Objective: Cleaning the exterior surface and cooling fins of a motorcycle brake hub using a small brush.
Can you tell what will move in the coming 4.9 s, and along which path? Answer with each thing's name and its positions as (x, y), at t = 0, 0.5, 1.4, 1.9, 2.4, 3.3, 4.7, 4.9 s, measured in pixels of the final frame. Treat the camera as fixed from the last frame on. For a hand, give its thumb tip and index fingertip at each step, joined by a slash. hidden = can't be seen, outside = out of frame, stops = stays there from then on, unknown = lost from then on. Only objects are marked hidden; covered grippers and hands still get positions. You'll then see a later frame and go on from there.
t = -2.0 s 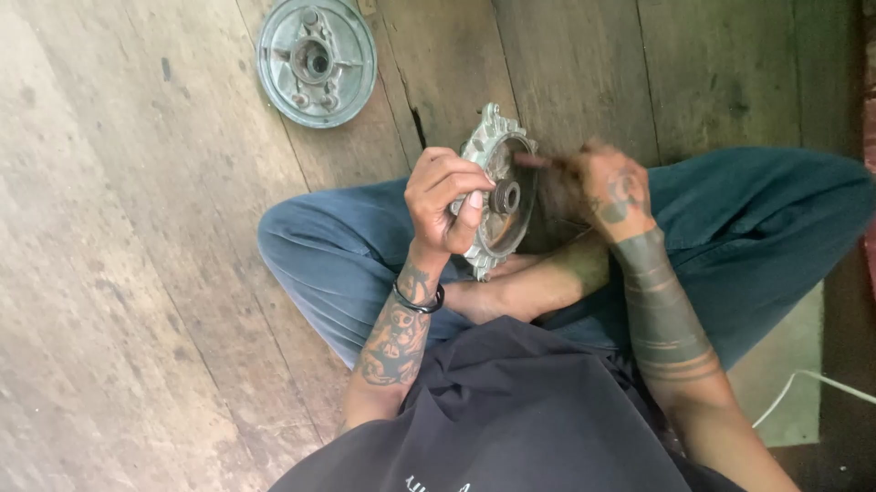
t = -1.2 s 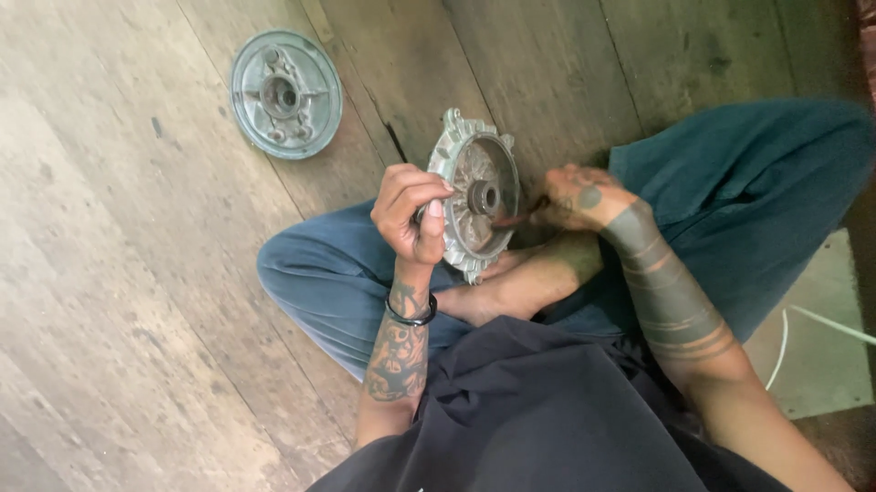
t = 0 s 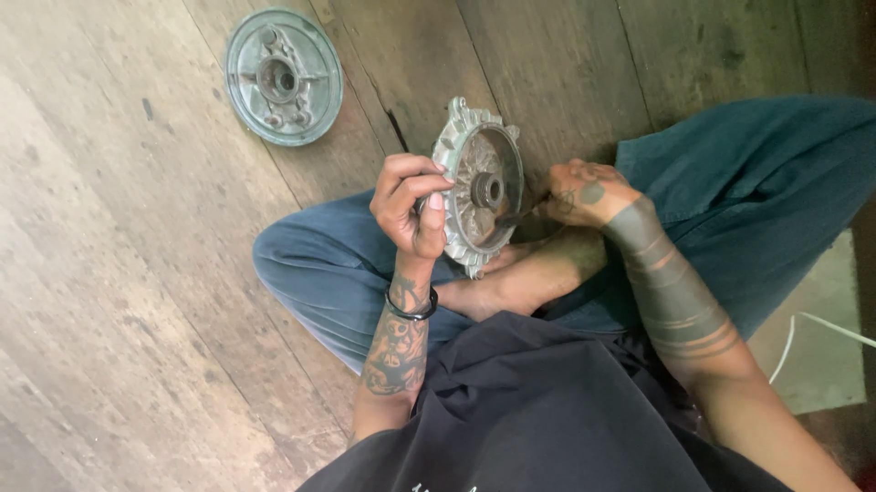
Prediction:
small red-handled brush: (531, 212) (532, 211) (534, 192) (532, 204) (525, 220) (527, 215) (532, 196) (532, 192)
right hand: (544, 209)/(564, 201) (542, 207)/(561, 199) (541, 186)/(566, 196) (539, 200)/(559, 201) (530, 227)/(553, 224) (542, 214)/(561, 223) (548, 194)/(552, 201) (546, 188)/(554, 199)

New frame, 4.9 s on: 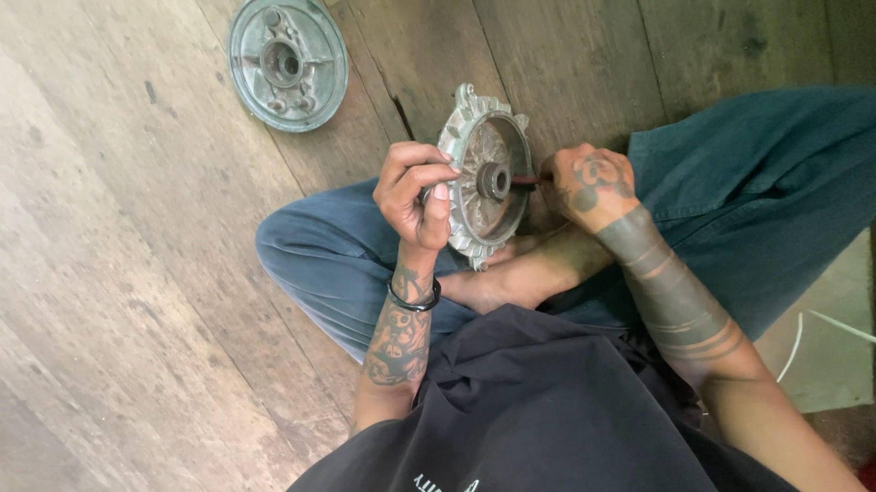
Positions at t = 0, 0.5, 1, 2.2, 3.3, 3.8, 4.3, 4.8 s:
finned metal brake hub: (485, 178) (481, 177) (481, 178) (480, 179) (467, 178) (457, 177) stops
small red-handled brush: (539, 180) (541, 175) (539, 181) (539, 180) (585, 81) (521, 119) stops
left hand: (438, 184)/(465, 176) (443, 187)/(464, 175) (440, 187)/(464, 176) (440, 190)/(463, 179) (366, 164)/(386, 151) (371, 122)/(394, 107) (404, 122)/(419, 108) (407, 125)/(413, 115)
right hand: (554, 177)/(562, 188) (546, 173)/(563, 180) (551, 175)/(567, 187) (560, 178)/(570, 182) (576, 116)/(579, 92) (517, 147)/(523, 112) stops

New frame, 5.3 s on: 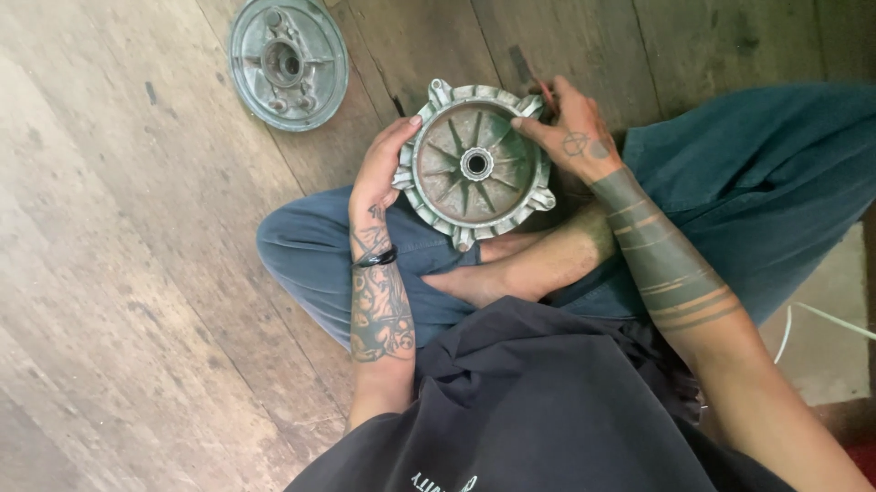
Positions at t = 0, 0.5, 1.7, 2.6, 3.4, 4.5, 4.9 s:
finned metal brake hub: (474, 164) (508, 151) (509, 111) (500, 83) (494, 78) stops
small red-handled brush: (539, 85) (583, 47) (600, 73) (598, 78) (521, 137) (527, 129) (520, 140)
left hand: (410, 123)/(427, 123) (436, 117)/(457, 114) (440, 146)/(437, 88) (489, 107)/(455, 71) (488, 103)/(451, 68) stops
right hand: (520, 125)/(536, 97) (545, 105)/(565, 65) (544, 99)/(595, 33) (613, 94)/(606, 67) (540, 145)/(532, 129) (539, 147)/(528, 126) (539, 151)/(531, 134)

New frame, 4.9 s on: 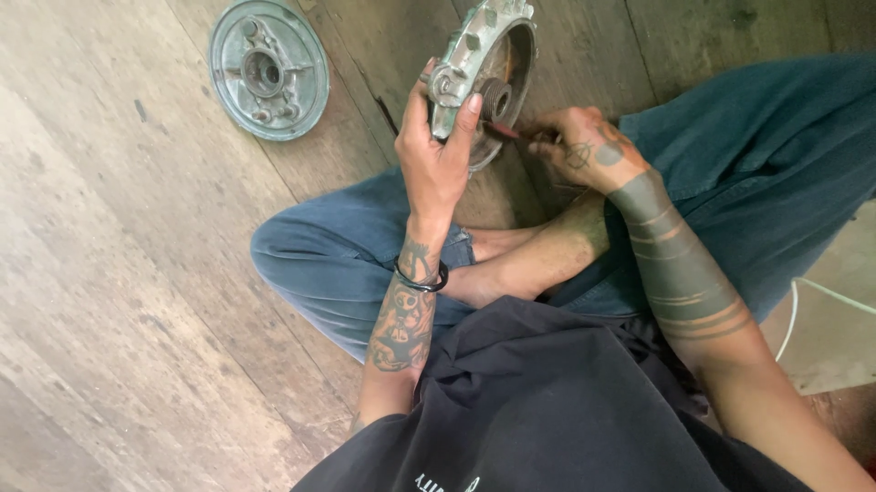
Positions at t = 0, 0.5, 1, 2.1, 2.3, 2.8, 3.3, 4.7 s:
small red-handled brush: (520, 137) (522, 137) (515, 144) (524, 144) (518, 146) (517, 156) (506, 163) (505, 160)
right hand: (541, 147)/(532, 129) (542, 148)/(535, 139) (537, 157)/(528, 149) (538, 160)/(529, 154) (537, 161)/(527, 152) (537, 164)/(523, 155) (530, 171)/(514, 156) (531, 173)/(511, 155)

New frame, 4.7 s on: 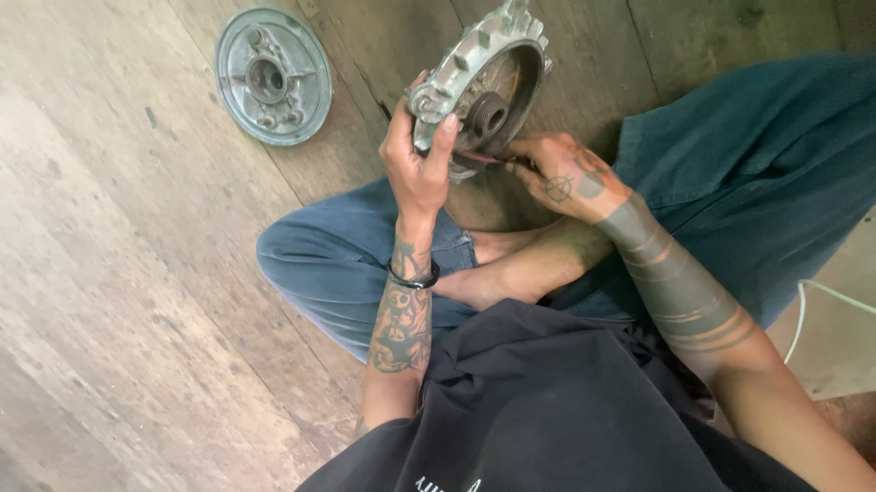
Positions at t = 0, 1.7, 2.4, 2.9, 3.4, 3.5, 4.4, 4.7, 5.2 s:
finned metal brake hub: (480, 89) (462, 83) (464, 86) (462, 88) (461, 87) (460, 87) (456, 87) (462, 85) (468, 84)
small red-handled brush: (495, 160) (483, 157) (481, 161) (486, 147) (486, 160) (488, 153) (481, 149) (485, 134) (507, 139)
left hand: (453, 121)/(429, 82) (428, 99)/(422, 91) (433, 109)/(416, 85) (427, 110)/(417, 90) (431, 110)/(415, 85) (430, 109)/(417, 87) (425, 109)/(418, 92) (436, 110)/(417, 81) (451, 106)/(429, 78)
right hand: (522, 172)/(502, 154) (516, 170)/(499, 139) (507, 168)/(495, 157) (511, 167)/(491, 155) (519, 174)/(482, 154) (517, 169)/(489, 151) (511, 166)/(485, 143) (507, 157)/(489, 132) (531, 160)/(524, 142)

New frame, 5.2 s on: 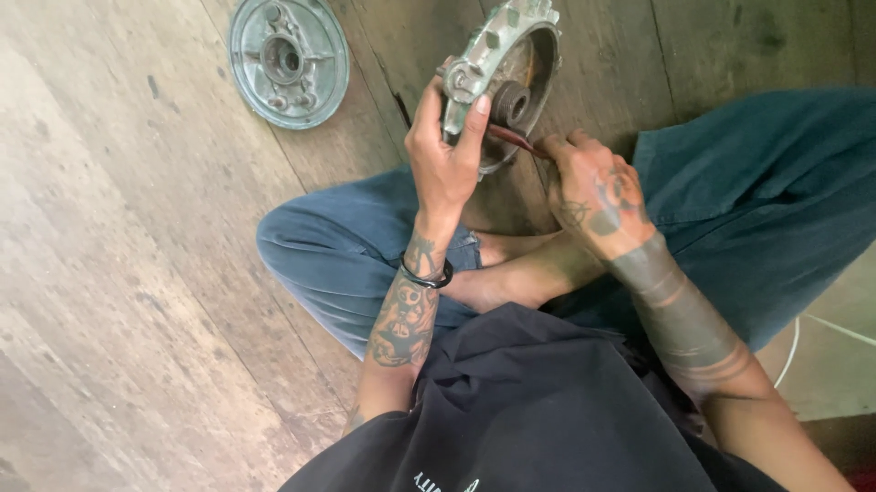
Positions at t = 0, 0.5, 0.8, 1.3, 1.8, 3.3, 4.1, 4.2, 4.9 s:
finned metal brake hub: (502, 85) (493, 84) (483, 83) (574, 85) (574, 112) (522, 78) (520, 110) (524, 118) (529, 123)
small red-handled brush: (527, 145) (518, 143) (568, 136) (687, 16) (684, 18) (614, 33) (616, 52) (605, 53) (581, 80)
left hand: (483, 105)/(462, 75) (471, 106)/(451, 79) (458, 108)/(431, 80) (549, 133)/(521, 76) (559, 168)/(544, 120) (502, 164)/(529, 90) (510, 152)/(517, 89) (513, 146)/(508, 78) (538, 132)/(496, 52)
right hand: (550, 168)/(544, 149) (543, 165)/(530, 146) (588, 153)/(580, 141) (697, 31)/(672, 29) (658, 37)/(650, 50) (596, 61)/outside (606, 91)/(627, 50) (605, 89)/(622, 44) (588, 96)/(595, 77)

